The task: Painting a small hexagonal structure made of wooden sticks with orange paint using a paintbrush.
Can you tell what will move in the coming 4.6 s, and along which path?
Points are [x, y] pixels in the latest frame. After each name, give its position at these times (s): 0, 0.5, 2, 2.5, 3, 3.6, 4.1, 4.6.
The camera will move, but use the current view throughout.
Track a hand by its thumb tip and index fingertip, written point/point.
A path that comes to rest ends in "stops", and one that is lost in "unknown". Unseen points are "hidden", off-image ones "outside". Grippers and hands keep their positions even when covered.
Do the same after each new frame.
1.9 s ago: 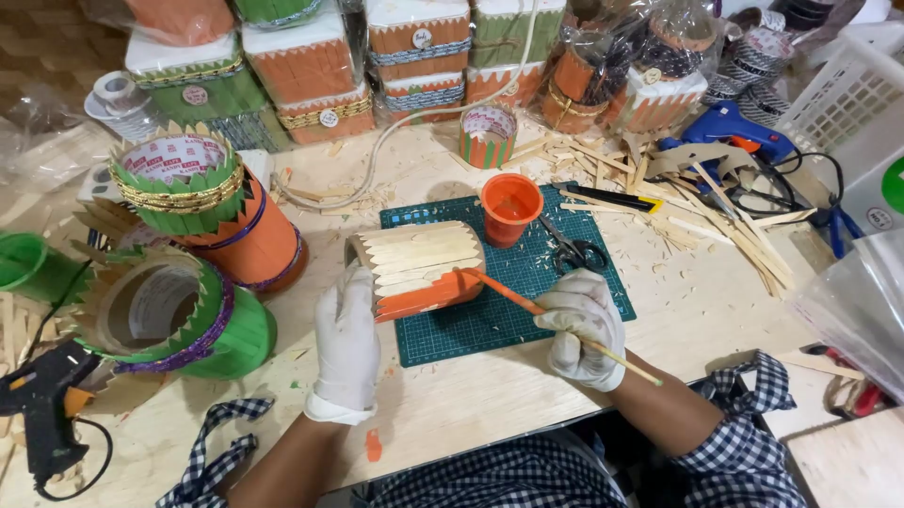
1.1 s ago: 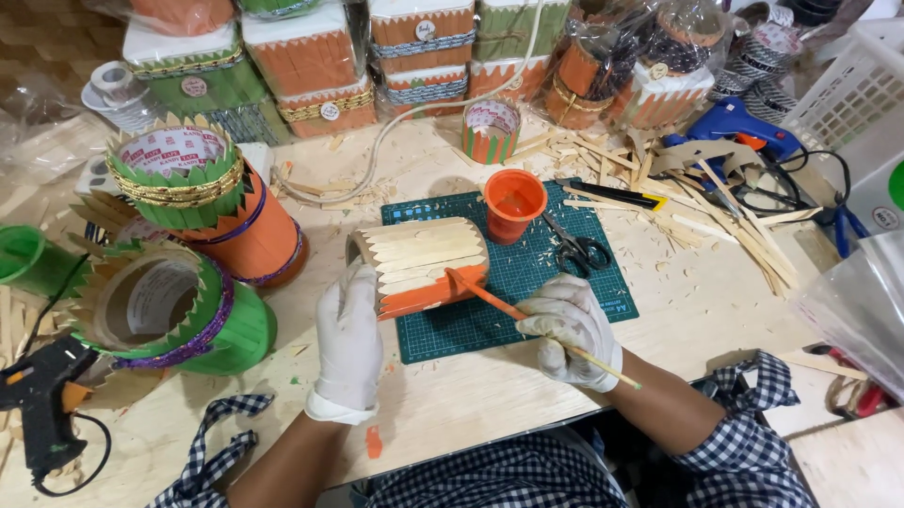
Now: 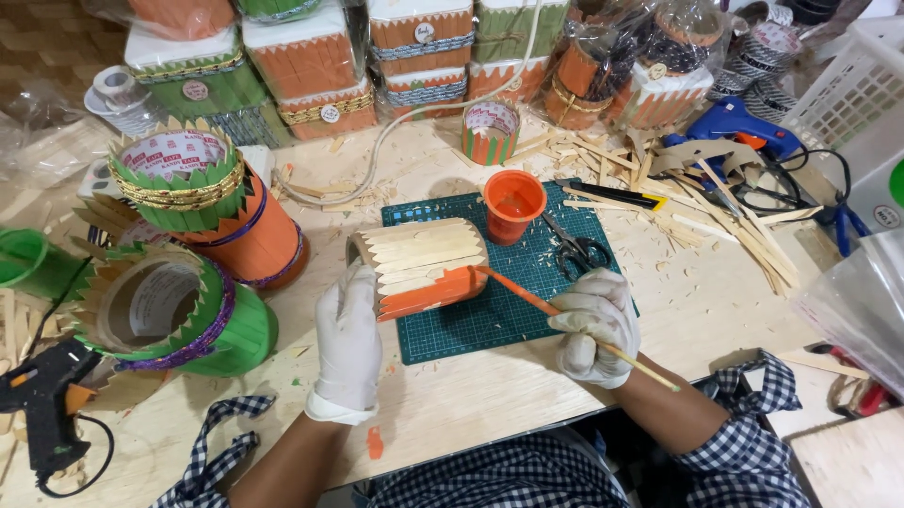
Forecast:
orange-stained paintbrush: [576, 326] [611, 289] [570, 173] [580, 162] [591, 165] [527, 244] [520, 244] [513, 254]
left hand: [365, 276]/[377, 295] [366, 276]/[379, 282] [378, 272]/[397, 258] [377, 274]/[400, 266] [388, 276]/[401, 275] [393, 281]/[398, 256] stops
right hand: [580, 331]/[550, 323] [610, 293]/[584, 282] [564, 168]/[557, 168] [588, 153]/[569, 160] [617, 145]/[588, 155] [543, 222]/[533, 237] [531, 224]/[524, 237] [537, 227]/[533, 239]

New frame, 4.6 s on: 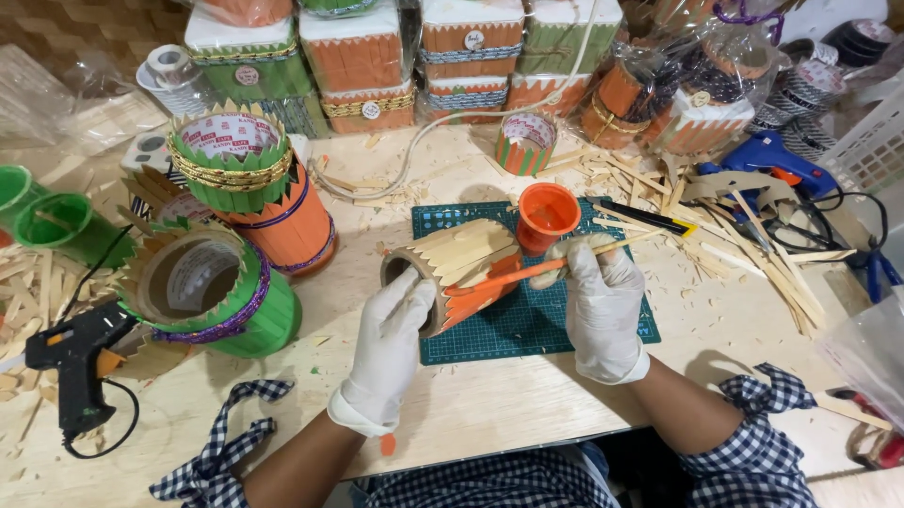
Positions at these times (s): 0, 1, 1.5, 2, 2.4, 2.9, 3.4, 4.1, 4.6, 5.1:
orange-stained paintbrush: [545, 267] [548, 266] [561, 264] [569, 263] [567, 267] [585, 269] [580, 267] [704, 182] [614, 217] [625, 213]
left hand: [425, 284]/[431, 258] [422, 286]/[430, 263] [422, 287]/[429, 265] [421, 289]/[428, 268] [421, 289]/[428, 267] [418, 290]/[424, 268] [419, 290]/[428, 269] [419, 274]/[408, 310] stops
right hand: [573, 242]/[567, 254] [574, 240]/[566, 255] [581, 241]/[572, 257] [584, 240]/[575, 256] [578, 244]/[572, 260] [593, 245]/[585, 263] [581, 246]/[573, 264] [723, 174]/[704, 166] [603, 215]/[611, 205] [606, 208]/[617, 200]

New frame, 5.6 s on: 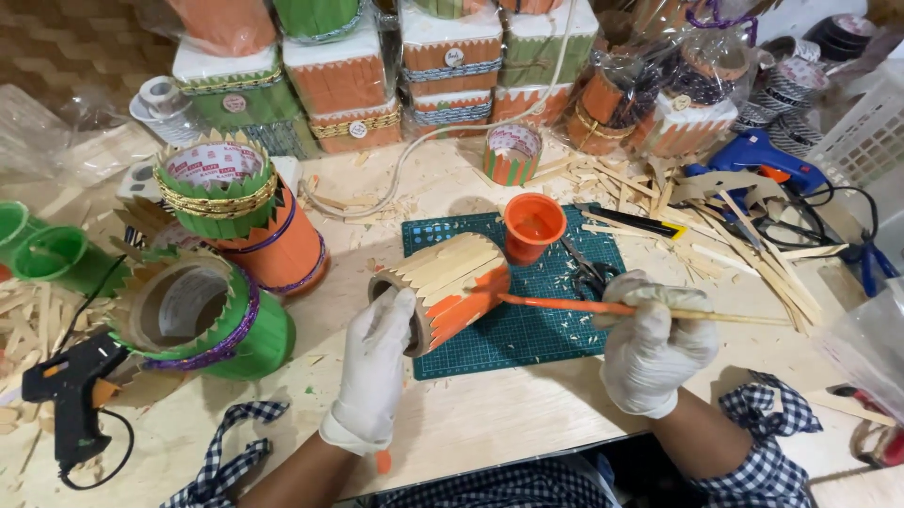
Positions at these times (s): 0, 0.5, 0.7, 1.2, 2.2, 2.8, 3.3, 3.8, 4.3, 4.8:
orange-stained paintbrush: [640, 310] [581, 302] [574, 309] [569, 310] [574, 319] [576, 316] [577, 313] [580, 309] [598, 311] [584, 316]
right hand: [645, 297]/[636, 297] [596, 304]/[591, 295] [586, 313]/[594, 310] [575, 315]/[573, 311] [569, 324]/[592, 328] [572, 321]/[595, 324] [574, 315]/[580, 315] [578, 311]/[586, 307] [603, 304]/[595, 303] [583, 318]/[604, 318]

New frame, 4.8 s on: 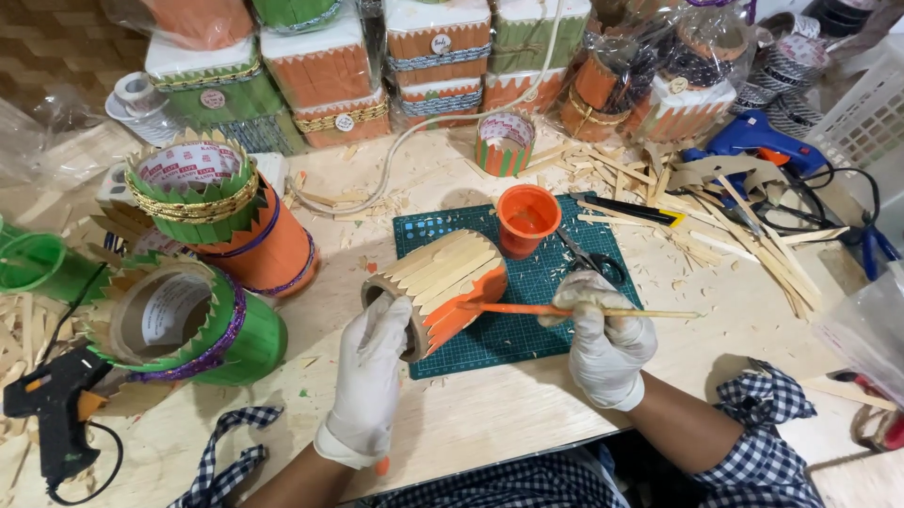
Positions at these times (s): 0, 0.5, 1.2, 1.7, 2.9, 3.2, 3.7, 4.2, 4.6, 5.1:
partly orange wooden-stick cylinder: [438, 291] [439, 291] [437, 292] [438, 291] [436, 290] [434, 289] [436, 290] [440, 284] [434, 294] [453, 305]
orange-stained paintbrush: [582, 310] [583, 322] [576, 331] [574, 330] [614, 277] [599, 288] [620, 278] [645, 265] [655, 255] [664, 243]
left hand: [400, 302]/[399, 332] [401, 302]/[398, 333] [401, 302]/[401, 330] [402, 302]/[403, 329] [390, 296]/[395, 312] [389, 295]/[395, 317] [388, 296]/[399, 304] [391, 305]/[400, 308] [375, 265]/[374, 316] [407, 306]/[413, 318]
right hand: [581, 312]/[602, 312] [584, 329]/[596, 323] [572, 331]/[569, 327] [570, 326]/[563, 325] [633, 265]/[610, 266] [612, 278]/[591, 280] [633, 267]/[613, 268] [666, 246]/[633, 259] [683, 238]/[651, 249] [694, 234]/[664, 238]

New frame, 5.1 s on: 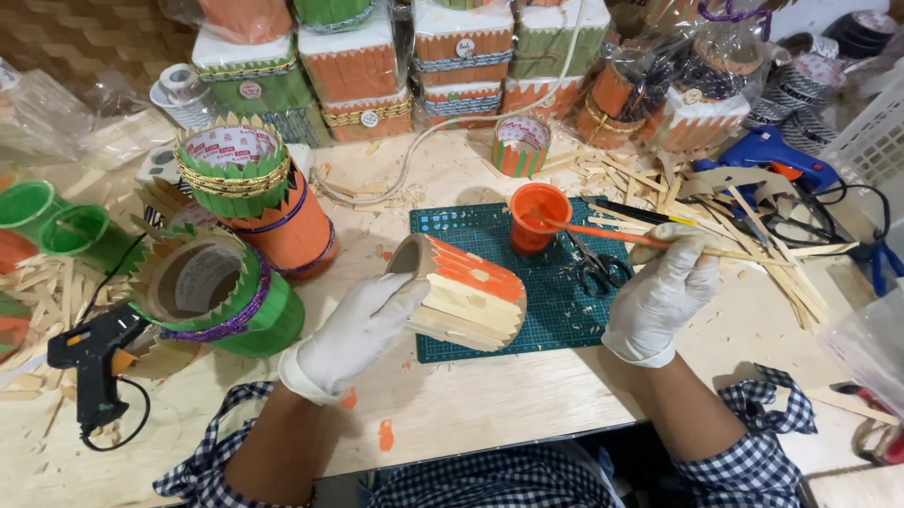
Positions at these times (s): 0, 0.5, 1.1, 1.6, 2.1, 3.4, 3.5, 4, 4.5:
partly orange wooden-stick cylinder: [459, 292] [440, 261] [428, 264] stops
orange-stained paintbrush: [664, 244] [659, 222] [615, 172] [584, 193] [624, 177] [648, 181] [624, 195] [552, 242] [520, 257]
left hand: [415, 290]/[421, 303] [397, 252]/[403, 281] [399, 250]/[410, 250] [410, 263]/[416, 245] [407, 252]/[409, 237] [388, 255]/[382, 278] [387, 255]/[382, 278] [387, 254]/[387, 277] [394, 261]/[398, 285]
right hand: [693, 236]/[664, 239] [671, 213]/[654, 209] [608, 166]/[605, 168] [564, 189]/[564, 186] [626, 164]/[616, 168] [660, 174]/[641, 173] [641, 187]/[621, 186] [570, 232]/[550, 231] [535, 250]/[518, 248]

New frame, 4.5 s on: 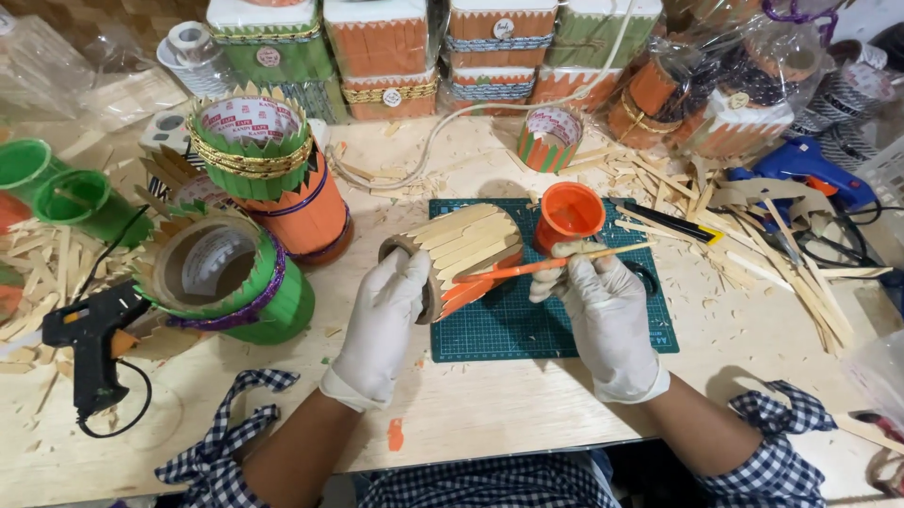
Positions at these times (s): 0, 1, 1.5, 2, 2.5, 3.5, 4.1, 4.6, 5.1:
orange-stained paintbrush: [557, 262] [565, 265] [555, 271] [560, 270] [564, 269] [558, 271] [558, 276] [574, 271] [576, 275]
left hand: [422, 258]/[425, 284] [422, 263]/[433, 267] [424, 261]/[435, 260] [426, 259]/[438, 257] [424, 264]/[437, 266] [426, 262]/[438, 266] [426, 263]/[438, 268] [425, 263]/[437, 269] [425, 264]/[429, 254]
right hand: [574, 257]/[555, 252] [579, 256]/[564, 253] [568, 264]/[550, 261] [576, 262]/[560, 259] [581, 260]/[564, 258] [574, 262]/[559, 261] [574, 266]/[559, 265] [589, 261]/[573, 260] [592, 265]/[575, 265]

